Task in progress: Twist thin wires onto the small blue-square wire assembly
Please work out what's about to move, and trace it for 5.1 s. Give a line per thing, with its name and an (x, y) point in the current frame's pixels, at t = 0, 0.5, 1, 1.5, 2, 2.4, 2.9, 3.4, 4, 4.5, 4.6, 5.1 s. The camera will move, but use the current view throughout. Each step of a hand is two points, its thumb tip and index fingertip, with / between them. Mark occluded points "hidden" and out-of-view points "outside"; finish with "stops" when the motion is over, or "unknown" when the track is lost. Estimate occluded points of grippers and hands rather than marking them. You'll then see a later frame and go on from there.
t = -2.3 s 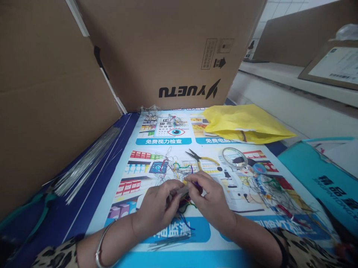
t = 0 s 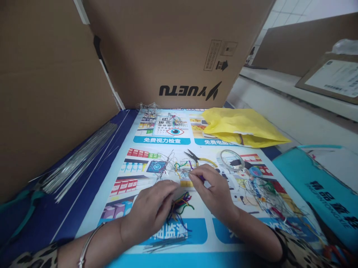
small bunch of purple strands: (199, 177) (201, 172) (194, 167) (190, 173) (192, 174) (194, 176) (195, 177) (199, 166) (198, 167) (198, 168) stops
small bunch of short silver wires: (178, 193) hidden hidden hidden hidden hidden hidden (154, 178) stops
left hand: (169, 196)/(178, 187) (160, 177)/(171, 172) (162, 168)/(174, 170) (161, 171)/(173, 168) (164, 170)/(171, 171) (165, 172)/(165, 176) (164, 167)/(164, 172) (167, 155)/(167, 159) (169, 157)/(169, 160) stops
right hand: (193, 175)/(191, 179) (194, 171)/(192, 176) (192, 171)/(192, 176) (189, 180)/(186, 182) (189, 181)/(187, 184) (188, 181)/(188, 186) (187, 177)/(191, 183) (186, 167)/(193, 174) (185, 168)/(192, 175) (185, 169)/(193, 176) stops

